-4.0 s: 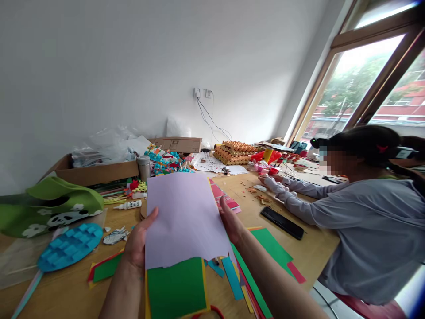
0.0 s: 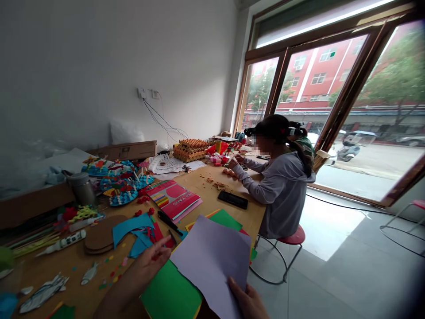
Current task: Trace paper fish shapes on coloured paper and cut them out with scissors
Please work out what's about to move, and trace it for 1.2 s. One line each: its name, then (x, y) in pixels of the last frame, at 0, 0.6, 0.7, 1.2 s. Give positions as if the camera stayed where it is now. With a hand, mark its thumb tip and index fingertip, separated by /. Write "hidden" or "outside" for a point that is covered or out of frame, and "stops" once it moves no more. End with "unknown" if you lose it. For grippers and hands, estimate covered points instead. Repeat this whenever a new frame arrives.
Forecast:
stack of purple, green and yellow paper sheets: (199, 270) (196, 274) (197, 274) (189, 276)
left hand: (169, 249)/(170, 238) (162, 263)/(168, 240) (159, 260)/(165, 239) (150, 256)/(157, 235)
right hand: (227, 275)/(223, 282) (219, 275)/(217, 280) (218, 276)/(216, 279) (211, 277)/(207, 283)

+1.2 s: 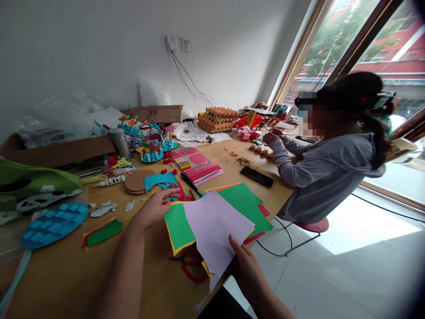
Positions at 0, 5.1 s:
stack of purple, green and yellow paper sheets: (207, 228) (201, 214)
left hand: (176, 205)/(181, 191) (191, 184)/(194, 173)
right hand: (226, 234)/(221, 237) (220, 155)/(219, 156)

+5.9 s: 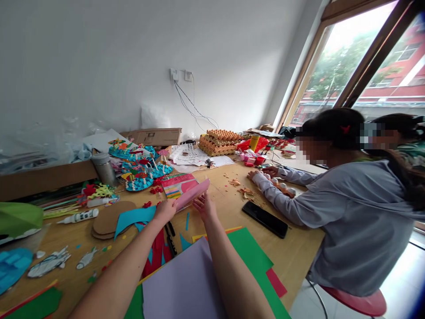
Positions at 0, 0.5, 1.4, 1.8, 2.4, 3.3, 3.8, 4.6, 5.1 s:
left hand: (180, 207)/(176, 205) (187, 213)/(183, 207) (176, 205)/(181, 196) (177, 206)/(180, 199) (173, 206)/(179, 202) (177, 207)/(185, 197) (181, 212)/(188, 208) (177, 206)/(182, 205) (183, 210)/(182, 207)
right hand: (205, 190)/(203, 195) (200, 193)/(200, 195) (201, 193)/(196, 198) (194, 197)/(197, 196) (196, 200)/(197, 199) (196, 201)/(197, 199) (201, 194)/(200, 197) (198, 201)/(201, 201) (196, 198)/(199, 198)

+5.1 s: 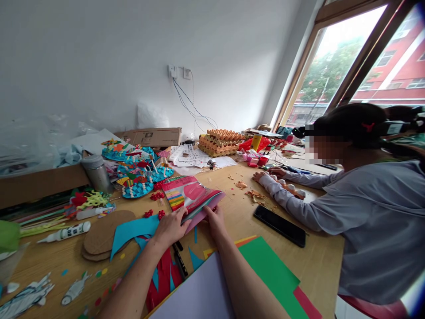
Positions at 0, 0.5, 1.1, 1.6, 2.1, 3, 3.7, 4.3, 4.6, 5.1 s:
left hand: (189, 220)/(188, 216) (183, 215)/(185, 214) (180, 215)/(184, 212) (185, 219)/(190, 218) (185, 217)/(189, 217) (184, 219)/(186, 215) (184, 218)/(186, 214) (183, 216)/(184, 213) (182, 216)/(184, 213) (186, 217)/(183, 213)

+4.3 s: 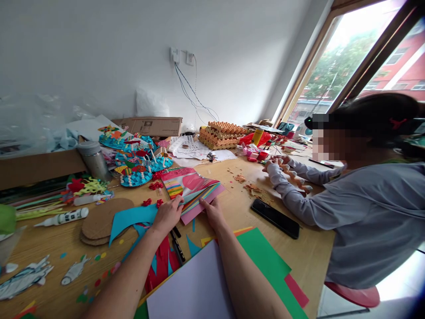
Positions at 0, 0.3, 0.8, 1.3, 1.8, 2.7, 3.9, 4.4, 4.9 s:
right hand: (200, 198)/(202, 194) (200, 198)/(203, 194) (200, 199)/(203, 195) (200, 199)/(203, 194) (200, 199)/(204, 194) (201, 200)/(203, 195) (201, 196)/(202, 193) (214, 187)/(207, 195) (226, 191)/(211, 199)

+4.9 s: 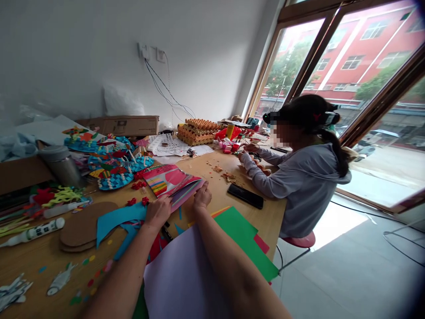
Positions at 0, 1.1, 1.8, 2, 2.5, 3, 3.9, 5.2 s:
right hand: (206, 180)/(194, 189) (173, 176)/(175, 185) (168, 210)/(173, 218) (175, 237)/(183, 243) (172, 247)/(182, 254) (169, 258)/(176, 251) (181, 199)/(180, 207) (188, 201)/(186, 203)

